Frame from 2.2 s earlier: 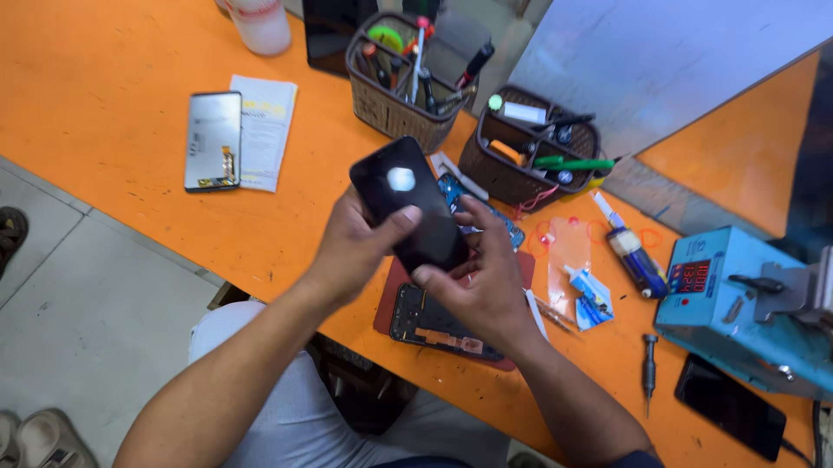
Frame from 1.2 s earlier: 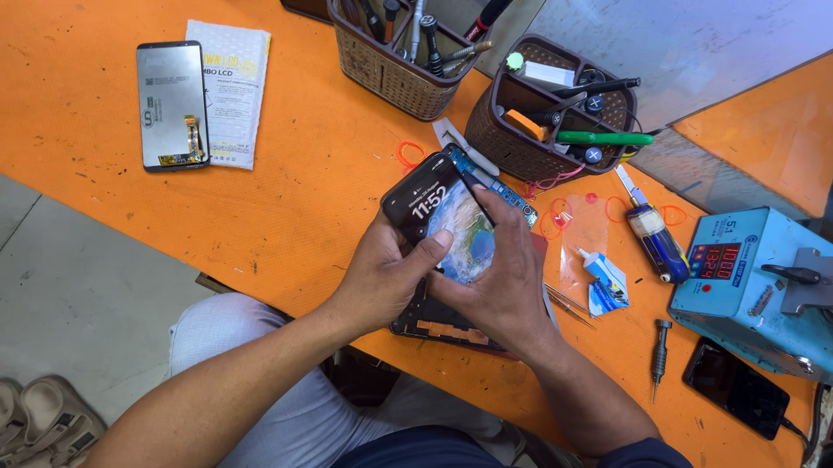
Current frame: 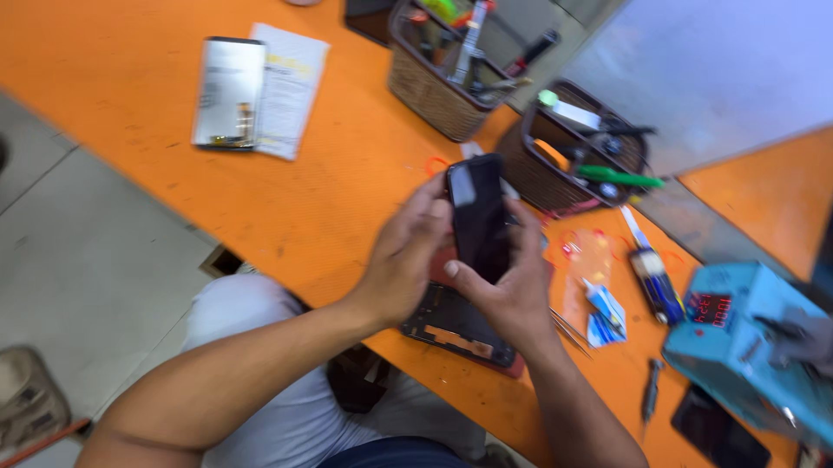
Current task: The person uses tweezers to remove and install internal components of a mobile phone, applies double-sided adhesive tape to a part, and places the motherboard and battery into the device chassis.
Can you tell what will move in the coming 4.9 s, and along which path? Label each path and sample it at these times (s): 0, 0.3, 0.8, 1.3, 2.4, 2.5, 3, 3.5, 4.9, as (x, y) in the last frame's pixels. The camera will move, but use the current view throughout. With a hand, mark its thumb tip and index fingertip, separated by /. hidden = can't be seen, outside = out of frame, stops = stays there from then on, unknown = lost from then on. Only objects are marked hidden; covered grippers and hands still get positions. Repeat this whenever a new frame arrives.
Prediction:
black smartphone: (479, 218) (501, 217) (437, 198) (373, 143) (374, 151) stops
white plastic cup: outside outside outside outside (439, 173) (447, 191) (459, 226) (441, 254) (451, 271)
metal precision screwdriver with round cap: hidden hidden hidden hidden (426, 210) (435, 229) (444, 259) (479, 282) (467, 278)
left hand: (438, 207)/(463, 180) (466, 225)/(481, 196) (430, 189)/(435, 183) (365, 127)/(346, 105) (397, 219)/(393, 218) (409, 237)/(403, 235) (430, 277)/(430, 270) (433, 259)/(424, 219) (445, 290)/(447, 228)
right hand: (455, 271)/(491, 205) (470, 257)/(544, 199) (461, 257)/(492, 201) (456, 262)/(465, 220) (474, 272)/(490, 243) (470, 277)/(492, 249) (456, 288)/(447, 269) (472, 321)/(497, 303) (456, 324)/(476, 292)

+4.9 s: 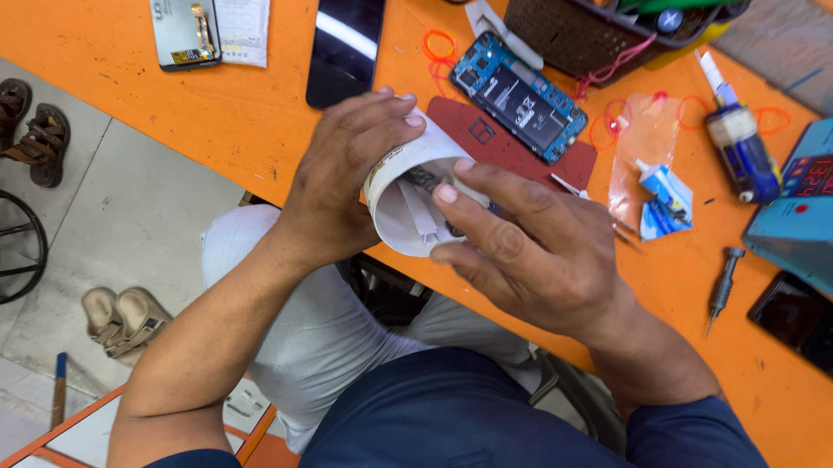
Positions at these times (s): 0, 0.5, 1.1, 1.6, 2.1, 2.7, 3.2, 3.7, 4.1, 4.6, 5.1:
white plastic cup: (414, 179) (321, 9) outside outside stops
dark brown tool caddy: (605, 31) (605, 31) (605, 31) (605, 31) (605, 31) outside outside outside (620, 8) outside outside
right hand: (442, 244)/(454, 201) (423, 289)/(433, 264) (425, 285)/(410, 240) (586, 107)/(601, 98) (657, 68)/(663, 46) (673, 94)/(651, 93) (709, 81)/(717, 57) (669, 66)/(721, 6) (633, 67)/(654, 29) (684, 56)/(724, 15) outside

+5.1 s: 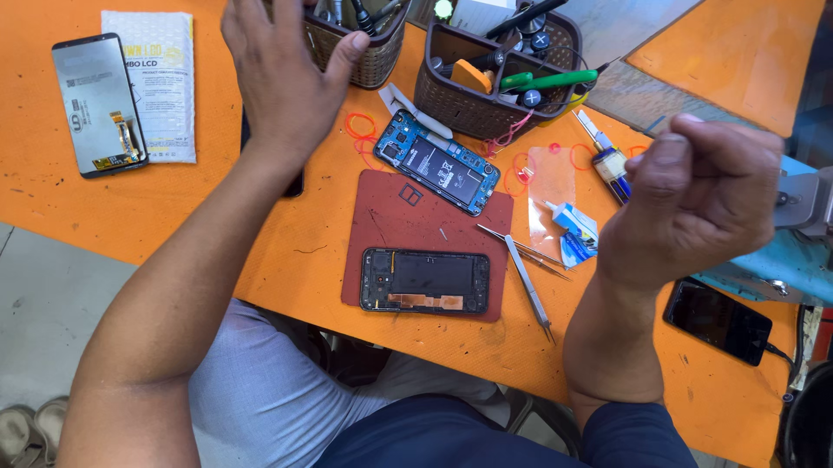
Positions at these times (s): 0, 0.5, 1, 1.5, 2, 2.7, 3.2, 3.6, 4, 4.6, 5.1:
light brown woven tool caddy: (358, 39) (345, 13) (307, 37) (317, 24) (316, 22) (287, 14) (294, 24) (308, 19) (303, 13) (305, 23) (304, 23)
left hand: (357, 36)/outside (366, 53)/outside (359, 137)/(314, 101) (373, 113)/(326, 86) (373, 109)/(325, 79) (360, 110)/(317, 81) (356, 110)/(312, 79) (357, 111)/(314, 82) (356, 117)/(314, 86) (353, 121)/(317, 96) (356, 119)/(319, 100)
right hand: (678, 139)/(684, 137) (612, 137)/(615, 139) (558, 148)/(565, 150) (495, 162)/(499, 152) (436, 128)/(437, 94) (370, 97)/(375, 57) (372, 98)/(379, 74) (387, 97)/(399, 71) (383, 97)/(387, 71) (370, 87)/(389, 79) (374, 79)/(395, 78)

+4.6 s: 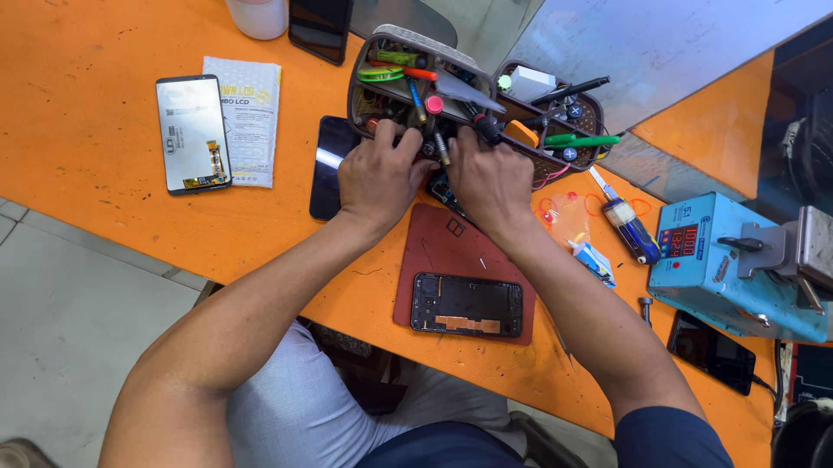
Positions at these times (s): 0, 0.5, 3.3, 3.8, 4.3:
left hand: (432, 167)/(410, 146) (434, 166)/(409, 149) (430, 143)/(407, 138) unknown

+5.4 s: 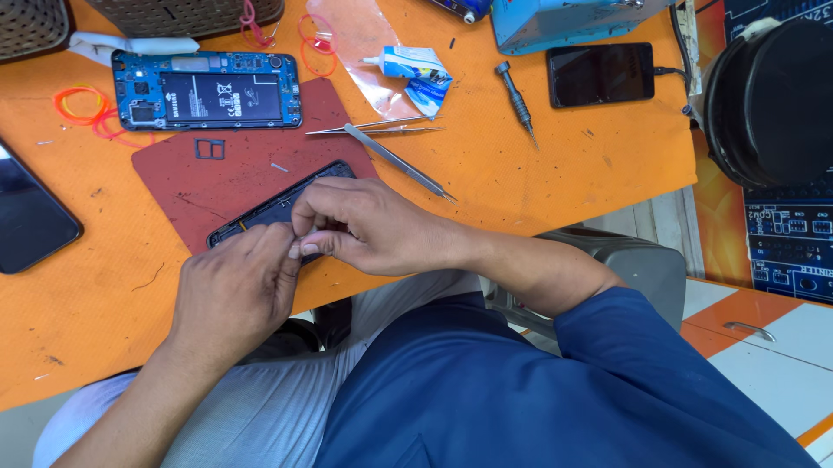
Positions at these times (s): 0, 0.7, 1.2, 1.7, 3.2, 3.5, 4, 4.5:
small white blade case body: (305, 246) (315, 262) (325, 263) (351, 202) (329, 222) (328, 215) (332, 219) (334, 219)
small white blade case cap: hidden hidden hidden (308, 225) (286, 235) (288, 227) (285, 225) (281, 223)
left hand: (302, 245)/(281, 255) (310, 274)/(290, 280) (312, 282)/(308, 265) (302, 242)/(304, 219) (302, 243)/(308, 223) (301, 239)/(311, 216) (298, 240)/(311, 218) (296, 236)/(303, 214)
right hand: (302, 253)/(309, 230) (317, 285)/(339, 258) (321, 286)/(339, 258) (352, 222)/(338, 206) (325, 247)/(310, 214) (323, 243)/(314, 208) (318, 247)/(323, 211) (321, 243)/(330, 213)

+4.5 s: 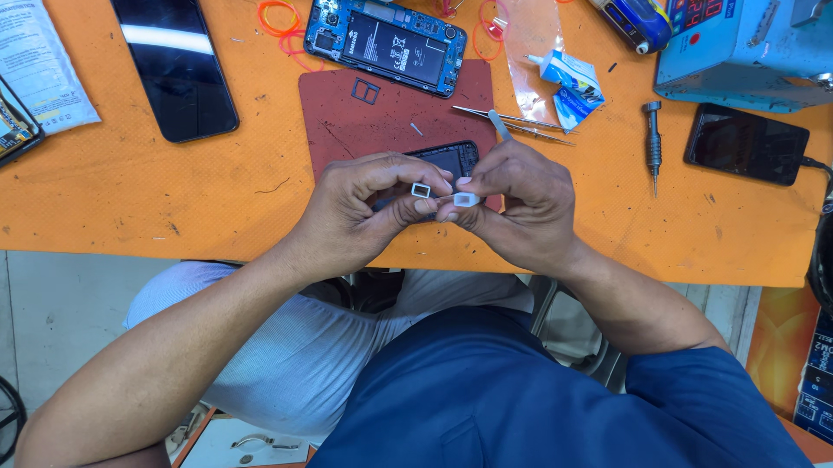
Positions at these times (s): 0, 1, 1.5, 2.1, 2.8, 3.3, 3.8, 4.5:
small white blade case body: (466, 200) (450, 210) (445, 206) (448, 200) (437, 181) (405, 147) hidden hidden
small white blade case cap: (420, 190) (421, 207) (419, 202) (419, 190) (414, 180) (383, 156) hidden hidden
left hand: (430, 206)/(442, 187) (420, 206)/(433, 184) (416, 205)/(433, 184) (402, 197)/(426, 172) (414, 195)/(425, 165) (402, 170)/(398, 155) (297, 89)/(279, 47) (343, 132)/(345, 113)
right hand: (446, 219)/(465, 193) (440, 212)/(450, 187) (442, 215)/(448, 190) (436, 219)/(439, 180) (447, 190)/(434, 162) (393, 156)/(390, 128) outside (823, 101)/outside

